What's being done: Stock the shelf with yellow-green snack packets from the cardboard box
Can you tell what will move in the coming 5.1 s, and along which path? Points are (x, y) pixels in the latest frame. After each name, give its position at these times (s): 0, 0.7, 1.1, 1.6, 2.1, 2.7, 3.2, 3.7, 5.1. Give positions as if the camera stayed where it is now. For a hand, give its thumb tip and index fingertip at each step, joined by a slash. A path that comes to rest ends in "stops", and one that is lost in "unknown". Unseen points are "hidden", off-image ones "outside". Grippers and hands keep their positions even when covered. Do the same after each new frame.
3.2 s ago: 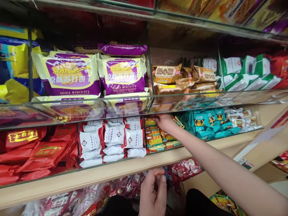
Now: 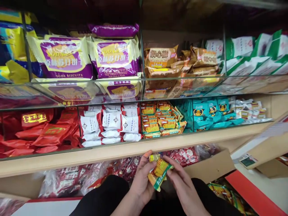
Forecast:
yellow-green snack packet: (159, 173) (172, 172) (168, 168) (168, 170) (173, 143) (159, 109) hidden hidden hidden
yellow-green snack packet: (154, 159) (159, 174) (157, 179) (157, 174) (157, 170) (153, 168) (156, 166) (163, 172) (162, 164)
left hand: (158, 163)/(151, 153) (171, 173)/(168, 169) (158, 158)/(160, 162) (154, 157)/(160, 155) (154, 159)/(158, 160) (152, 155)/(155, 162) (158, 163)/(151, 149) (167, 174)/(159, 148) (149, 152)/(150, 160)
right hand: (168, 173)/(163, 160) (181, 162)/(179, 165) (178, 162)/(177, 163) (181, 164)/(180, 168) (175, 145)/(177, 138) (155, 112)/(153, 107) (156, 110)/(156, 104) (169, 160)/(166, 166) (176, 156)/(172, 158)

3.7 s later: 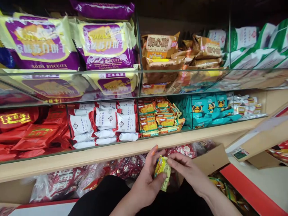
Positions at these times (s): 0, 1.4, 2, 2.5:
yellow-green snack packet: (162, 172) (161, 163) (155, 165) (158, 165)
left hand: (166, 174)/(157, 147) (147, 152)/(148, 160) (154, 160)/(146, 149) (155, 160)/(148, 151)
right hand: (168, 160)/(166, 165) (175, 155)/(171, 157) (174, 178)/(172, 170) (169, 162)/(164, 156)

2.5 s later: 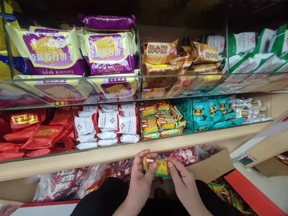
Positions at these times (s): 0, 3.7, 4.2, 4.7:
left hand: (155, 162)/(149, 153) (159, 181)/(161, 178) (159, 179)/(163, 176) (173, 199)/(160, 154)

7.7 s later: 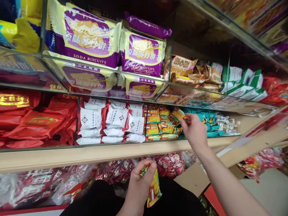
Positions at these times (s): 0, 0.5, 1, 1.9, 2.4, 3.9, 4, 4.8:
yellow-green snack packet: (153, 187) (149, 187) (148, 178) (154, 169) (159, 187) (186, 139) (183, 121) hidden
yellow-green snack packet: hidden hidden hidden (147, 180) (149, 180) (149, 174) (151, 178) (151, 176)
left hand: (155, 163)/(156, 166) (153, 164)/(153, 166) (145, 156)/(147, 159) (147, 158)/(147, 158) (159, 169)/(157, 171) (156, 165)/(151, 155) (159, 168)/(154, 159) (163, 181)/(159, 168)
right hand: (182, 118)/(186, 115) (171, 102)/(172, 95) unknown

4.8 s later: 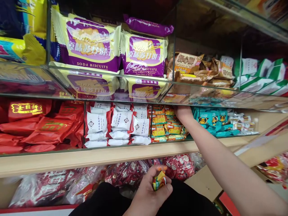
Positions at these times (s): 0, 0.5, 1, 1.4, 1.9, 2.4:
yellow-green snack packet: (159, 180) (159, 182) (164, 166) (167, 168) (166, 173) (162, 181)
left hand: (172, 185)/(167, 171) (162, 171)/(159, 166) (168, 173)/(160, 165) (156, 162)/(159, 160) (154, 164)/(157, 170) (168, 177)/(166, 173)
right hand: (175, 104)/(175, 96) (175, 123)/(172, 123) (174, 161)/(172, 165) (179, 158)/(176, 165) (180, 162)/(175, 165) (166, 175)/(163, 167)

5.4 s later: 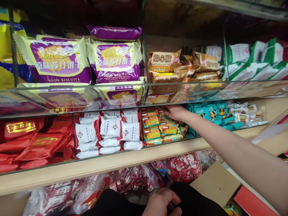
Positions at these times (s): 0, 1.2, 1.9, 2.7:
left hand: (183, 213)/(183, 206) (150, 169)/(154, 170) (154, 172)/(157, 178) (158, 175)/(161, 180)
right hand: (164, 112)/(160, 107) (177, 169)/(173, 173) (175, 184)/(168, 169) (166, 107)/(162, 102)

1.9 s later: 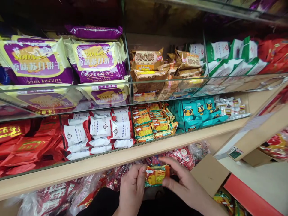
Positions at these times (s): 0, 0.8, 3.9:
left hand: (144, 168)/(148, 174) (148, 171)/(151, 175) (174, 206)/(153, 161)
right hand: (164, 178)/(158, 164) (156, 105)/(152, 101) (178, 191)/(179, 164)

